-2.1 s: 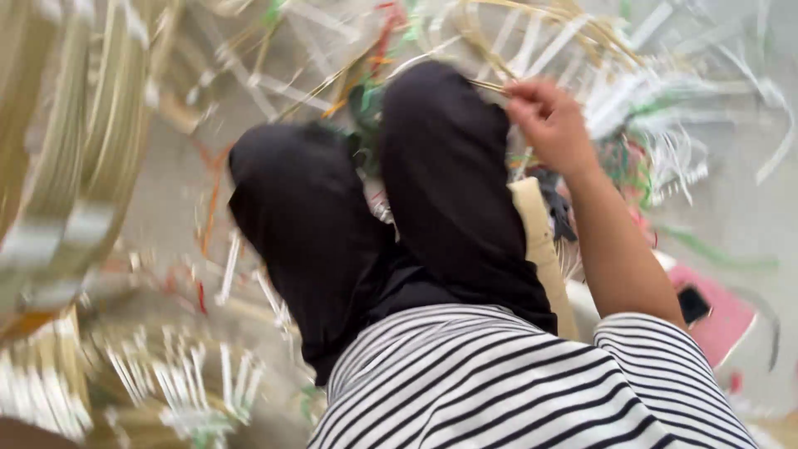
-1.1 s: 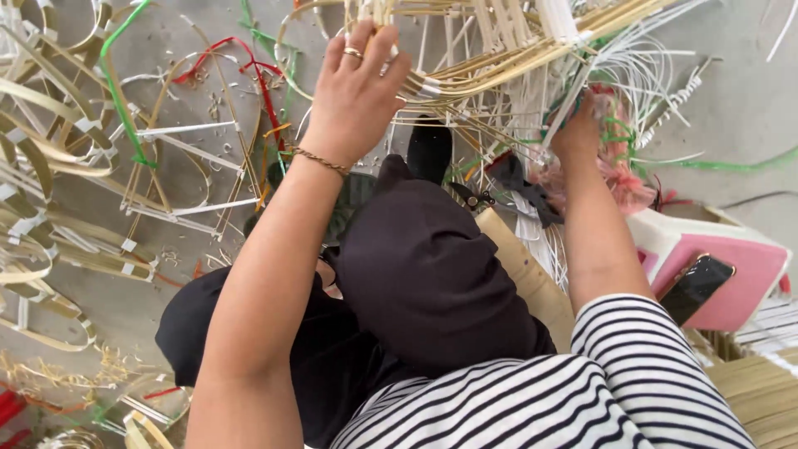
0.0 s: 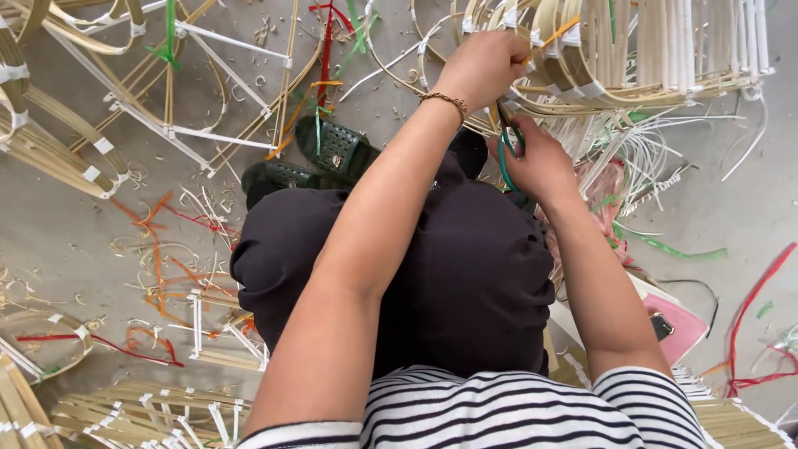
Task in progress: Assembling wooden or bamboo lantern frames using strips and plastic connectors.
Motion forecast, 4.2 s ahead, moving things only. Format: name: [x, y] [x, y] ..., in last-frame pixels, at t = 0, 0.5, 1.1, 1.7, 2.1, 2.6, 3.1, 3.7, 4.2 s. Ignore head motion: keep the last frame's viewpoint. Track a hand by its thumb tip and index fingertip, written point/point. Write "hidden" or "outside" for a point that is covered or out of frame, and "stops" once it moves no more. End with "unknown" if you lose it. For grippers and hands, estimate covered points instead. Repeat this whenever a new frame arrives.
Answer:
green-handled scissors: [509, 137] [509, 130] [514, 143] [550, 147] [664, 79] [656, 40] [783, 110] [534, 185] [534, 185]
bundle of U-shaped bamboo frames: [623, 50] [634, 47] [634, 47] [622, 70] [577, 55] [571, 61] [596, 45] outside outside
left hand: [521, 68]/[516, 64] [515, 57]/[509, 55] [509, 39]/[502, 45] [536, 68]/[518, 75] [484, 117]/[470, 122] [487, 122]/[472, 125] [521, 95]/[503, 92] [114, 362]/[129, 363] [141, 306]/[130, 291]
right hand: [489, 145]/[513, 122] [492, 133]/[519, 115] [499, 151]/[522, 127] [541, 124]/[534, 125] [641, 74]/[667, 82] [639, 40]/[675, 50] [753, 106]/[785, 99] [569, 130]/[593, 131] [508, 65]/[519, 43]

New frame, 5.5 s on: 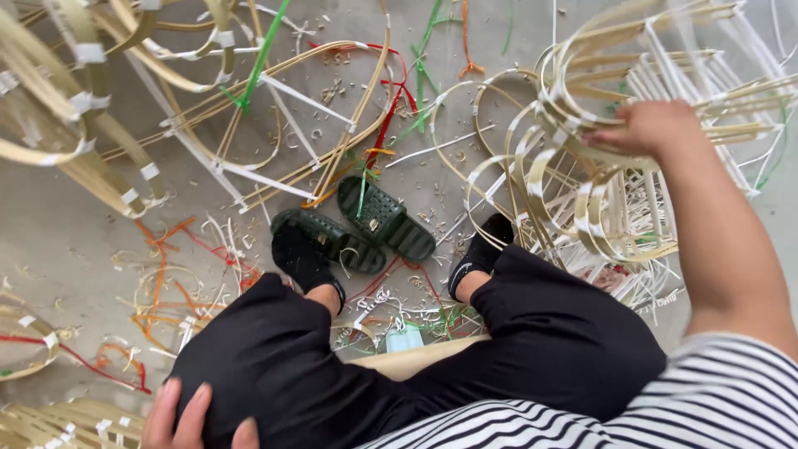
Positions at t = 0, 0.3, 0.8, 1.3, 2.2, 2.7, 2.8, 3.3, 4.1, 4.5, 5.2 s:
bundle of U-shaped bamboo frames: [648, 118] [651, 183] [655, 432] stops
U-shaped bamboo frame pair with white crossbars: hidden hidden [782, 401] outside outside outside outside outside outside outside outside
left hand: [245, 413]/[200, 391] [251, 423]/[212, 393] outside outside outside outside outside outside outside outside outside
right hand: [585, 145]/[618, 128] [592, 277]/[581, 249] outside outside outside outside outside outside outside outside outside

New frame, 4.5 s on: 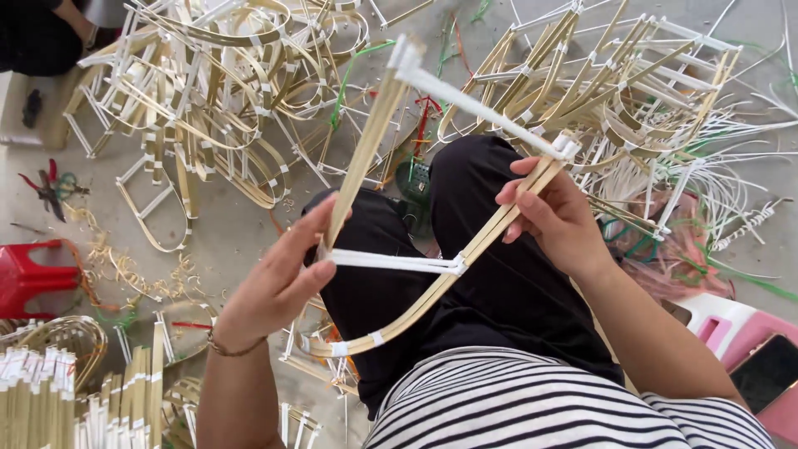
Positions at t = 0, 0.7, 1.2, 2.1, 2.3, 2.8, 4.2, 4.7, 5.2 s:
U-shaped bamboo frame pair with white crossbars: [418, 231] [392, 240] [415, 291] [364, 279] [369, 279] [388, 286] [387, 367] [395, 370] [226, 297]
pruning shears with red and grey handles: hidden hidden hidden hidden hidden [581, 255] [460, 253] [464, 251] [501, 296]
left hand: [333, 261]/[335, 198] [312, 140]/[344, 118] [420, 236]/[446, 197] [384, 219]/[391, 209] [391, 219]/[396, 210] [418, 221]/[425, 187] [405, 255]/[414, 230] [412, 261]/[418, 244] [319, 205]/[327, 187]
right hand: [526, 194]/[517, 169] [495, 266]/[500, 220] [441, 243]/[429, 220] [558, 258]/[562, 244] [569, 255]/[567, 245] [611, 250]/[611, 232] [506, 290]/[458, 222] [493, 275]/[467, 235] [544, 313]/[507, 263]

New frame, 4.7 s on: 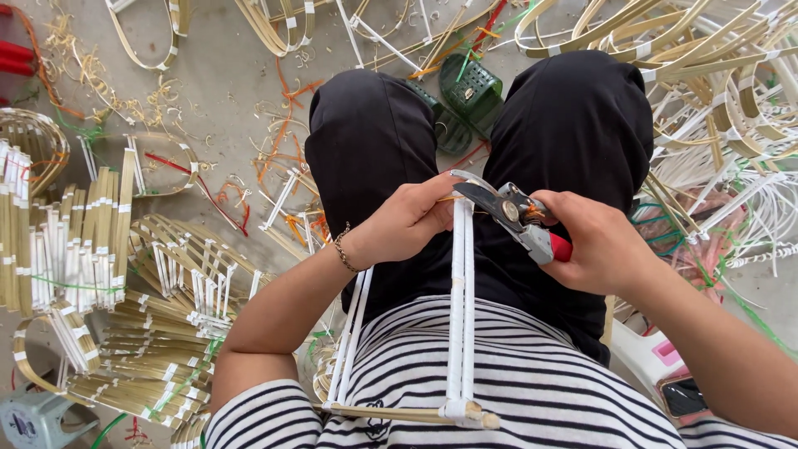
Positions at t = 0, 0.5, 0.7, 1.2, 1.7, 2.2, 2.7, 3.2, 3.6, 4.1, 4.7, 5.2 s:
U-shaped bamboo frame pair with white crossbars: [405, 324] [235, 199] [416, 158] [558, 137] [577, 183] [481, 118] [475, 101] [524, 95] hidden hidden hidden hidden
pruning shears with red and grey handles: [517, 218] [536, 275] [551, 301] stops
left hand: [458, 213]/[472, 196] [374, 113]/[392, 92] [364, 101]/[383, 66] [380, 98]/[389, 32] [465, 273]/[497, 189] [390, 117]/[407, 77] [392, 120]/[409, 82] [425, 184]/[438, 143] outside [444, 116]/[442, 92] [434, 102]/[416, 88] outside
right hand: [540, 254]/[529, 201] [575, 307]/[557, 244] [558, 315]/[556, 249] [603, 185]/[599, 151] [612, 198]/[605, 165] [573, 214]/[603, 60] [537, 208]/[564, 81] [669, 145]/[685, 60] [670, 171]/[676, 148] [630, 56]/[638, 36] outside outside/[741, 143]

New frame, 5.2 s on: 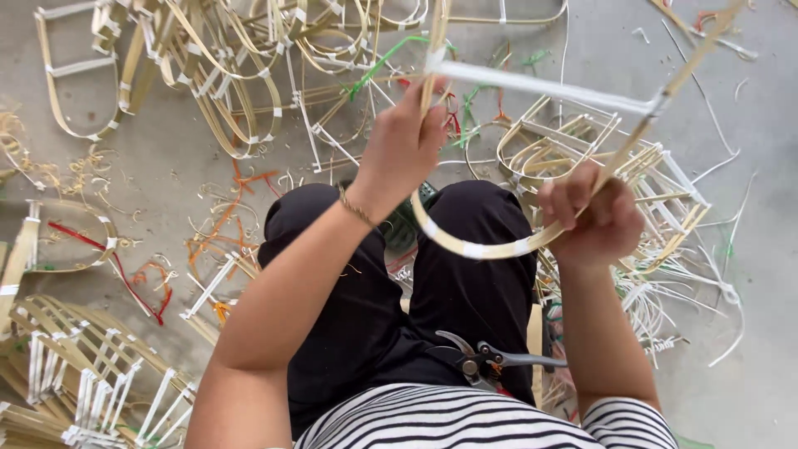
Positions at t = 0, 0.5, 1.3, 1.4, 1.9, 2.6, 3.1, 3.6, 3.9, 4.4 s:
U-shaped bamboo frame pair with white crossbars: [542, 100] [481, 181] [455, 209] [454, 208] [338, 178] [368, 366] [384, 386] [376, 386] [365, 384] [352, 378]
pruning shears with red and grey handles: [489, 362] [489, 362] [489, 362] [489, 362] [489, 362] [530, 339] [489, 317] [475, 314] [466, 307] [455, 305]
left hand: [443, 111]/[441, 80] [383, 216]/[361, 173] [323, 142]/[362, 111] [322, 134]/[363, 113] [405, 67]/[421, 68] [432, 274]/[454, 245] [438, 283]/[457, 272] [429, 284]/[445, 283] [425, 285]/[440, 281] [419, 287]/[431, 284]
right hand: [631, 203]/[602, 223] [563, 166]/[565, 126] [530, 247]/[548, 183] [527, 244]/[543, 182] [569, 286]/[590, 254] [522, 395]/[510, 361] [491, 379]/[488, 300] [481, 372]/[470, 300] [477, 354]/[467, 290] [464, 337]/[457, 299]

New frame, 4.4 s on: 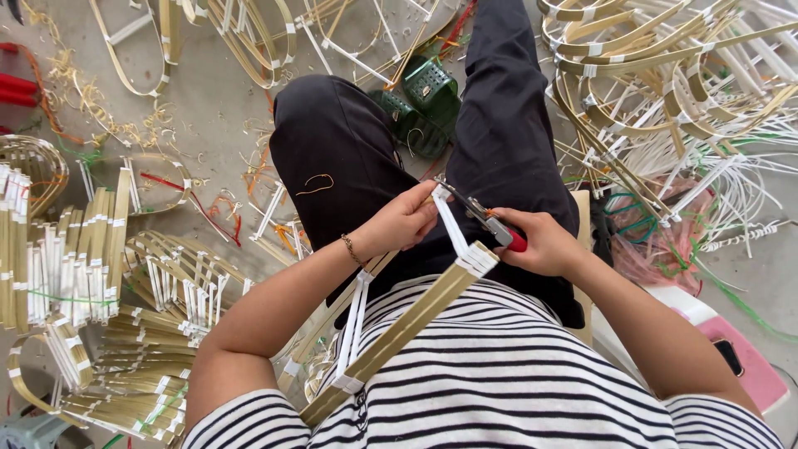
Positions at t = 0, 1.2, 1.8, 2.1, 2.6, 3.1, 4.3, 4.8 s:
U-shaped bamboo frame pair with white crossbars: [380, 306] [453, 60] [515, 58] [534, 75] [581, 129] [547, 100] [499, 78] [530, 72]
pruning shears with red and grey handles: [486, 218] [468, 235] stops
dark grey work glove with red cuff: [600, 231] [600, 231] [600, 231] [600, 231] [600, 231] [592, 215] [424, 141] [458, 103]
left hand: [439, 205]/[453, 200] outside [406, 134]/[418, 95] [403, 142]/[431, 116] [498, 180]/[518, 170] [508, 175]/[530, 161] [421, 174]/[438, 159] [411, 187]/[432, 165]
right hand: [498, 252]/[488, 211] [505, 154]/[507, 126] [535, 136]/[535, 102] [533, 140]/[532, 110] [653, 133]/[652, 119] [581, 230]/[607, 217] [424, 149]/[427, 127] [456, 100]/[460, 94]

